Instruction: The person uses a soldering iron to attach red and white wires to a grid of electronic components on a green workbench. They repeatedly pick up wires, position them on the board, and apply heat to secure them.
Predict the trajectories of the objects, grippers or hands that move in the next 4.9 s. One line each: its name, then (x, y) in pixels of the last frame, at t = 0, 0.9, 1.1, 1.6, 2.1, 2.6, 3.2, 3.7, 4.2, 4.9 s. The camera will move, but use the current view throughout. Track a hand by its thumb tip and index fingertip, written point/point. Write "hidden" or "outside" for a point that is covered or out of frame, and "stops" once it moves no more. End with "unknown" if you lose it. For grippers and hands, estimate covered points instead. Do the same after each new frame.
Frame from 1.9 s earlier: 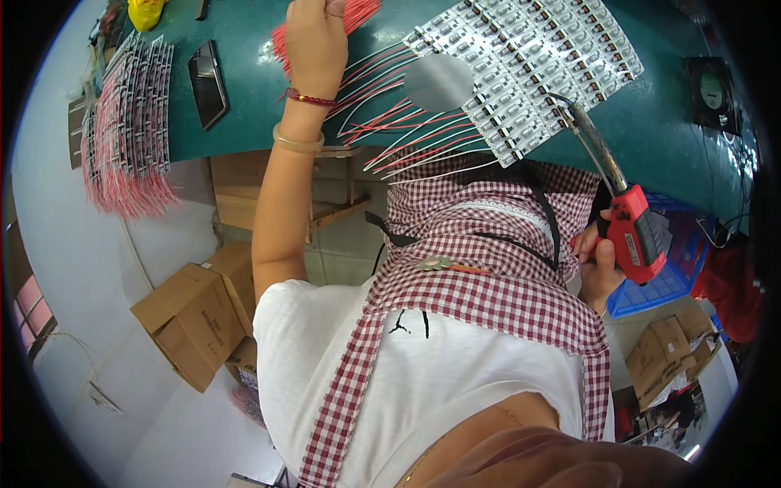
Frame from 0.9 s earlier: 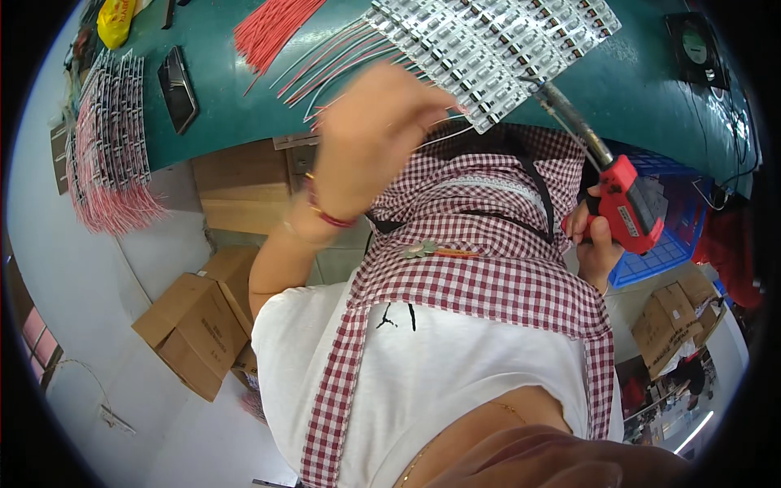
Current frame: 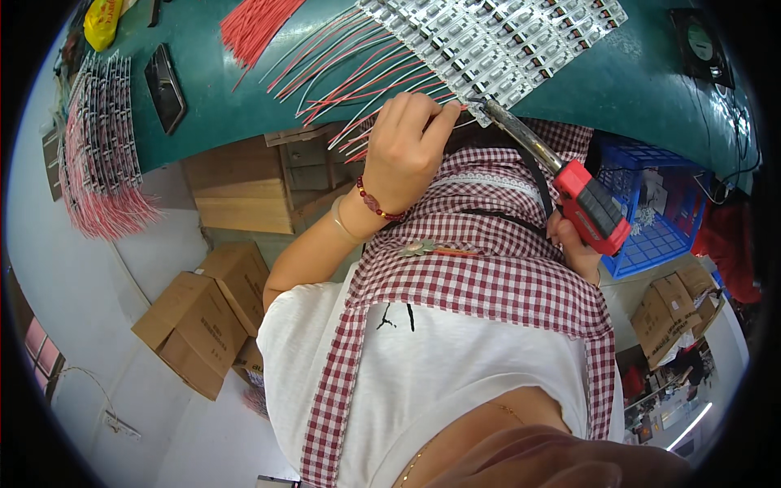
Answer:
left hand: (443, 119)/(456, 106) (443, 119)/(451, 108) (360, 141)/(363, 131) (438, 130)/(449, 120) (451, 127)/(461, 115) (450, 126)/(460, 114) (457, 136)/(469, 126) stops
right hand: (553, 223)/(554, 207) (555, 226)/(558, 210) (569, 223)/(575, 191) (565, 229)/(567, 199) (551, 232)/(553, 217) (550, 233)/(554, 221) (559, 237)/(558, 230) (556, 234)/(559, 227) stops

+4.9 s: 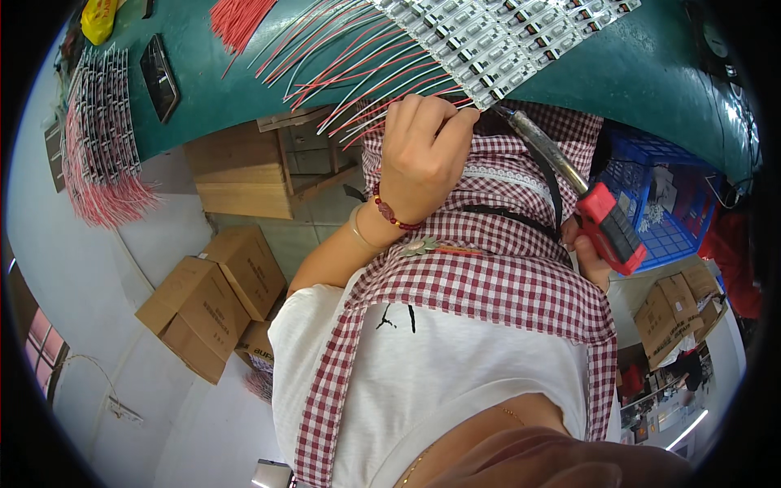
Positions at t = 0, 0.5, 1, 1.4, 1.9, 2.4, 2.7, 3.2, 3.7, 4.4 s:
small bunch of red wires: (379, 128) (379, 130) (369, 134) (356, 128) hidden hidden hidden hidden hidden hidden
left hand: (460, 122)/(473, 112) (460, 123)/(473, 113) (458, 121)/(458, 117) (441, 101)/(442, 97) (442, 95)/(447, 88) (452, 95)/(455, 87) (453, 94)/(454, 88) (452, 96)/(453, 90) (450, 97)/(453, 89) (441, 101)/(443, 96)
right hand: (566, 233)/(571, 222) (569, 230)/(575, 219) (581, 233)/(582, 196) (556, 217)/(559, 204) (557, 224)/(560, 204) (551, 222)/(557, 207) (554, 219)/(562, 205) (555, 220)/(562, 203) (554, 220)/(559, 206) (692, 227)/(687, 192)

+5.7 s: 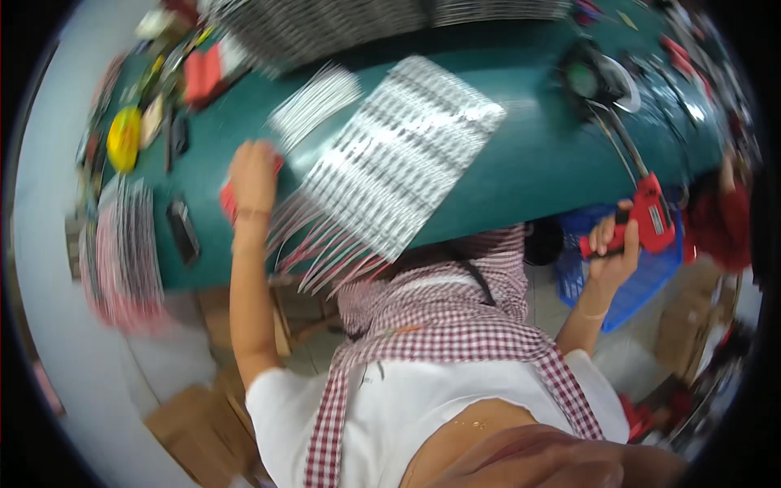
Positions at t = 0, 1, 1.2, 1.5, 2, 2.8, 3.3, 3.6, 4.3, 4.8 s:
small bunch of white wires: hidden hidden hidden (323, 67) (328, 73) (284, 115) (274, 107) (266, 185) (279, 188) (277, 189)
left hand: (267, 155)/(266, 155) (322, 71)/(324, 63) (324, 72)/(321, 72) (320, 67)/(319, 69) (320, 75)/(320, 75) (281, 103)/(283, 92) (272, 108)/(279, 99) (296, 172)/(304, 160) (303, 174)/(313, 158) (308, 175)/(311, 161)
right hand: (636, 223)/(623, 201) (663, 196)/(654, 182) (659, 208)/(650, 193) (663, 204)/(653, 188) (659, 199)/(649, 183) (657, 187)/(645, 168) (649, 188)/(631, 164) (526, 185)/(507, 171) (396, 191)/(405, 190) (396, 195)/(403, 191)

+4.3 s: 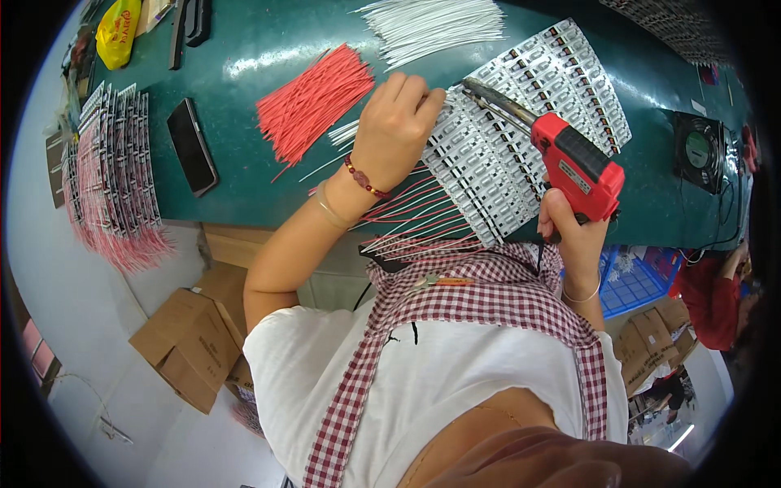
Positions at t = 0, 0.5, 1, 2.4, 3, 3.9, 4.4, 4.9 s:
right hand: (545, 190)/(549, 188) (542, 192)/(547, 187) (549, 195)/(555, 192) (544, 193)/(547, 193) (558, 186)/(549, 170) (551, 188)/(544, 179) (544, 194)/(547, 190) (568, 198)/(558, 172)

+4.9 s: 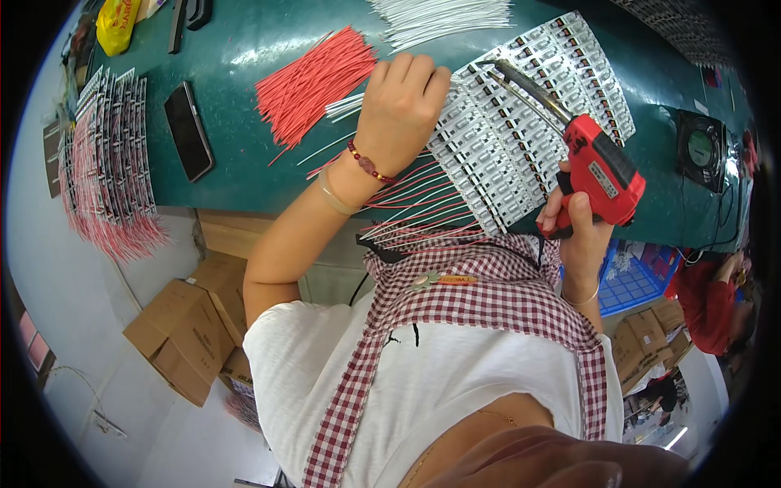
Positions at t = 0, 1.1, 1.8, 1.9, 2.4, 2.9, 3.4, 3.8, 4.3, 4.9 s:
small bunch of white wires: (378, 98) (390, 106) (401, 121) (401, 121) (398, 119) (410, 135) (408, 132) (416, 144) (417, 143) (313, 168)
left hand: (429, 90)/(444, 75) (440, 103)/(454, 86) (446, 112)/(463, 97) (445, 112)/(463, 97) (446, 114)/(461, 99) (452, 126)/(470, 109) (455, 125)/(470, 108) (460, 135)/(478, 117) (460, 133)/(477, 118) (345, 150)/(355, 126)
right hand: (574, 188)/(563, 162) (550, 204)/(553, 197) (544, 214)/(552, 206) (544, 215)/(551, 207) (554, 213)/(558, 203) (553, 219)/(553, 221) (552, 223)/(553, 219) (555, 228)/(557, 207) (553, 232)/(555, 219) (569, 229)/(570, 205)

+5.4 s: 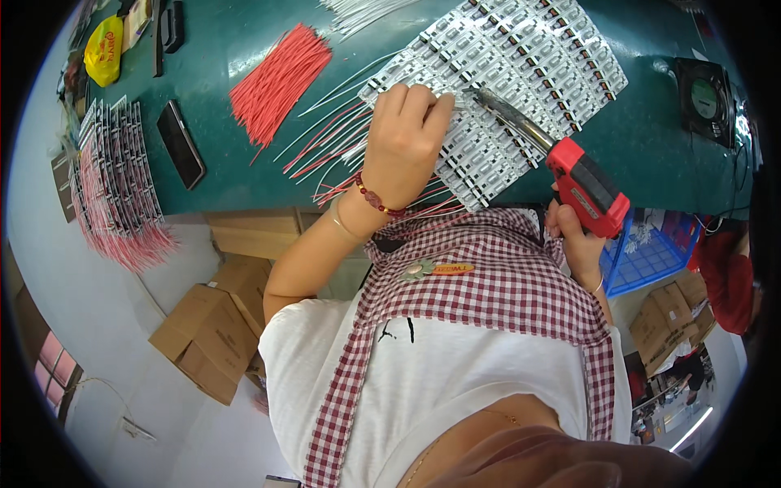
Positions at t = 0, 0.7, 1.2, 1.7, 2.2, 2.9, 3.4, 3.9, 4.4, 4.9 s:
small bunch of white wires: (393, 132) (393, 131) (403, 145) (402, 144) (402, 145) (409, 150) (412, 146) (412, 146) (406, 146) (415, 152)
left hand: (433, 120)/(450, 98) (438, 119)/(449, 101) (439, 129)/(456, 110) (442, 128)/(456, 109) (443, 129)/(455, 108) (450, 134)/(463, 115) (450, 134)/(463, 115) (449, 134)/(463, 116) (451, 133)/(463, 116) (460, 139)/(471, 124)
right hand: (556, 206)/(555, 186) (549, 213)/(554, 188) (554, 219)/(558, 192) (548, 223)/(549, 208) (544, 221)/(546, 204) (555, 227)/(554, 218) (550, 228)/(549, 218) (548, 226)/(553, 198) (551, 225)/(554, 202) (547, 231)/(548, 221)

